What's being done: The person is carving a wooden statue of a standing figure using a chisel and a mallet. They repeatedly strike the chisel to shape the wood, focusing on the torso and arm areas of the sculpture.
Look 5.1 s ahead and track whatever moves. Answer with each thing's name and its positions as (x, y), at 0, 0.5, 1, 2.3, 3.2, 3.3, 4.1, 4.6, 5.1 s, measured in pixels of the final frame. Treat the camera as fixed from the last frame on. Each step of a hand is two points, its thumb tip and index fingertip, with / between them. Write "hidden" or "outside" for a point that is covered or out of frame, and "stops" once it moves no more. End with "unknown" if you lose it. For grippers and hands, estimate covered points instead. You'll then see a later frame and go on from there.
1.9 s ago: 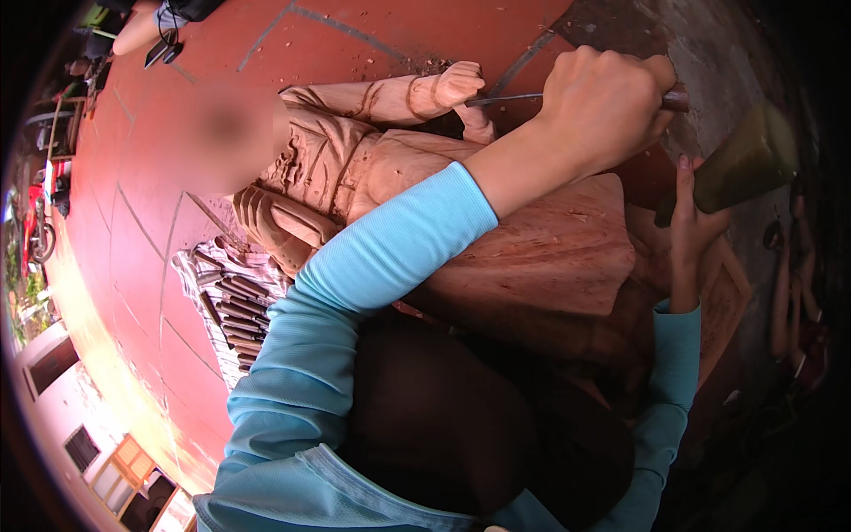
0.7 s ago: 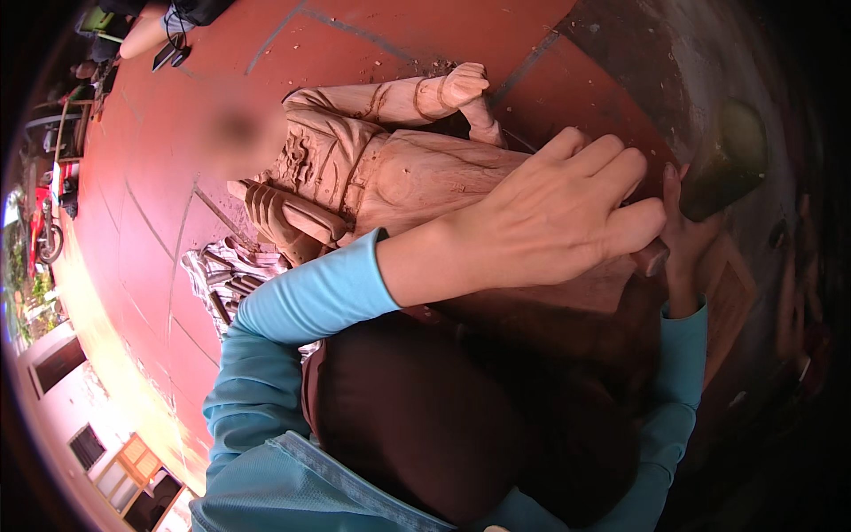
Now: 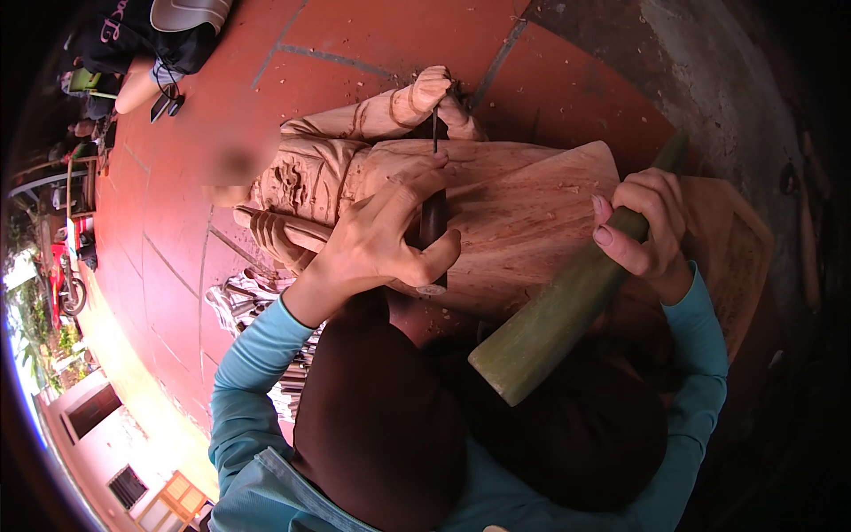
green wooden mallet: (572, 299) (583, 317) (568, 278) (702, 201) (708, 111) (712, 113) (690, 78) (681, 94) (723, 150)
narrow chisel with wooden handle: (433, 199) (443, 203) (435, 224) (484, 261) (536, 74) (536, 73) (526, 77) (520, 87) (532, 102)
left hand: (432, 234)/(447, 240) (446, 228)/(473, 236) (429, 249)/(439, 252) (482, 276)/(502, 268) (612, 65)/(586, 50) (608, 68)/(583, 49) (587, 76)/(570, 48) (577, 92)/(552, 73) (600, 120)/(573, 93)
right hand: (598, 199)/(587, 230) (634, 191)/(608, 253) (627, 182)/(611, 220) (647, 139)/(658, 146) (650, 113)/(657, 114) (648, 113)/(656, 110) (652, 111)/(673, 87) (650, 120)/(665, 99) (659, 126)/(668, 117)

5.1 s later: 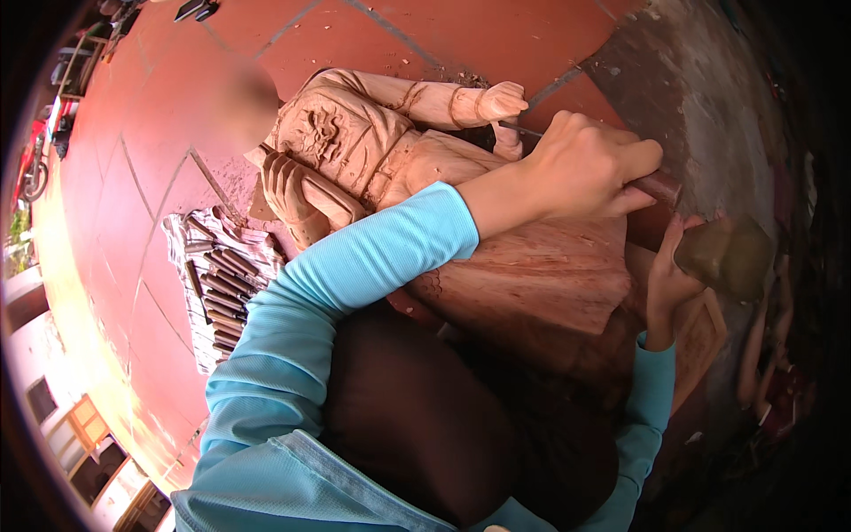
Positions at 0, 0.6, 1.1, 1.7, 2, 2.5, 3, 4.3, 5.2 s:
green wooden mallet: (721, 255) (670, 206) (659, 213) (669, 233) (676, 217) (681, 168) (669, 148) (650, 166) (723, 212)
narrow chisel with wooden handle: (592, 157) (544, 151) (384, 67) outside (162, 109) (232, 346) hidden hidden hidden
wide flat chisel with wooden handle: hidden hidden hidden hidden (203, 286) (203, 286) (203, 286) (204, 285) (438, 114)
left hand: (641, 197)/(632, 167) (606, 195)/(610, 182) (404, 123)/(420, 75) (406, 4)/outside (176, 103)/(167, 105) (245, 341)/(227, 338) (262, 307)/(263, 304) (206, 263)/(203, 270) (471, 194)/(503, 171)
right hand: (676, 216)/(687, 212) (658, 218)/(687, 200) (630, 221)/(645, 206) (632, 234)/(644, 225) (640, 224)/(657, 212) (640, 191)/(661, 177) (628, 180)/(651, 164) (636, 195)/(659, 170) (680, 231)/(715, 205)

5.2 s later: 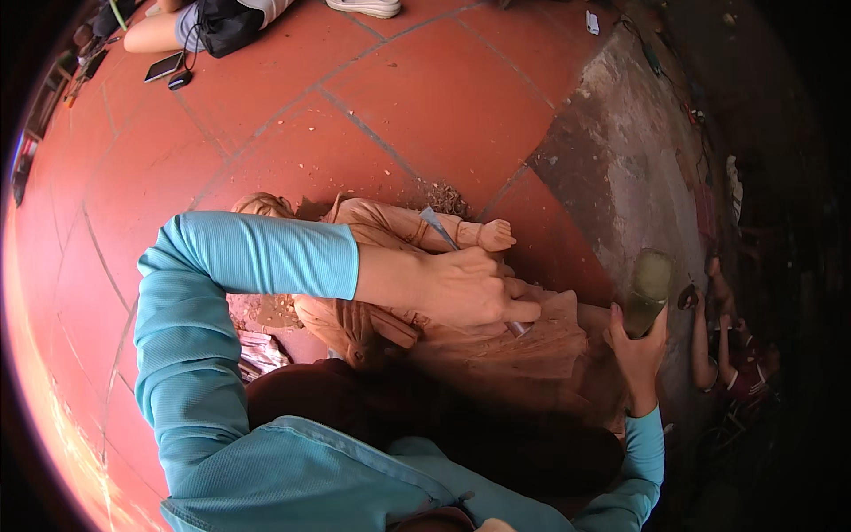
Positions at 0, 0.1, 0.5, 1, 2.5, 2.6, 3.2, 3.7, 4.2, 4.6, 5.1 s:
green wooden mallet: (646, 293) (622, 341) (577, 371) (627, 345) (639, 345) (572, 318) (568, 295) (621, 342) (661, 335) (666, 327) (600, 294)
wide flat chisel with wooden handle: (472, 269) (470, 281) (470, 294) (474, 289) (475, 269) (475, 267) (476, 268) (478, 273) (477, 269) (478, 255) (483, 251)
left hand: (497, 322)/(518, 308) (496, 329)/(520, 324) (496, 336)/(516, 320) (508, 317)/(510, 300) (505, 279)/(504, 273) (505, 275)/(501, 271) (510, 286)/(519, 263) (508, 301)/(533, 273) (511, 291)/(526, 270) (508, 269)/(502, 259) (520, 261)/(515, 251)
right hand: (618, 310)/(641, 289) (618, 332)/(640, 308) (567, 336)/(593, 301) (579, 310)/(616, 274) (594, 288)/(600, 276) (591, 292)/(600, 274) (578, 294)/(593, 267) (591, 293)/(608, 284) (601, 296)/(637, 272) (606, 285)/(635, 265) (602, 289)/(625, 263)

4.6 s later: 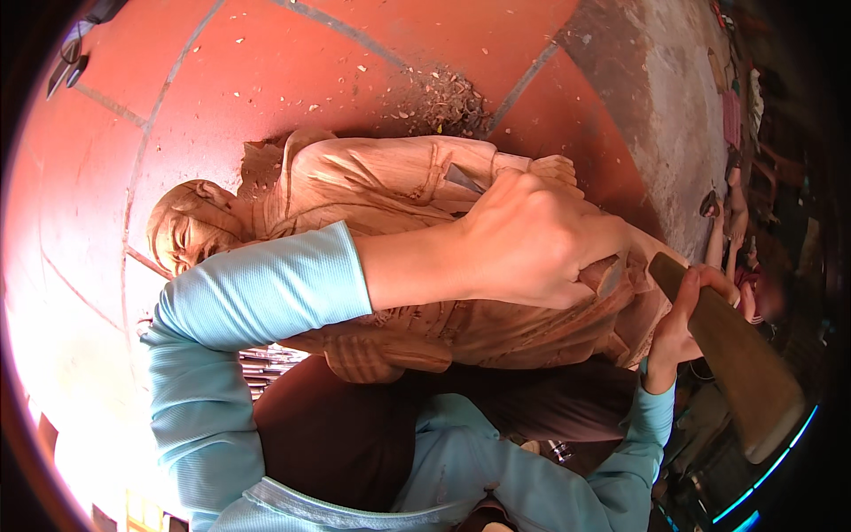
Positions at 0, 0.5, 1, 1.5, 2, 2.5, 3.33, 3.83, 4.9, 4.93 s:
green wooden mallet: (734, 359) (671, 272) (689, 283) (715, 340) (750, 322) (719, 318) (635, 241) (714, 333) (696, 295) (705, 306)
wide flat chisel with wooden handle: (524, 219) (529, 210) (519, 227) (526, 212) (528, 199) (522, 229) (514, 239) (523, 230) (515, 237) (517, 235)
left hand: (574, 254)/(571, 249) (591, 240)/(586, 227) (570, 279)/(587, 264) (575, 257)/(586, 239) (582, 229)/(589, 217) (567, 278)/(589, 264) (572, 289)/(583, 275) (577, 269)/(610, 238) (582, 282)/(587, 262) (585, 278)/(591, 257)
right hand: (681, 266)/(722, 258) (673, 263)/(709, 246) (655, 267)/(689, 242) (673, 266)/(707, 250) (682, 266)/(717, 246) (687, 271)/(705, 248) (659, 263)/(687, 228) (675, 277)/(687, 260) (666, 275)/(692, 249) (669, 276)/(692, 252)

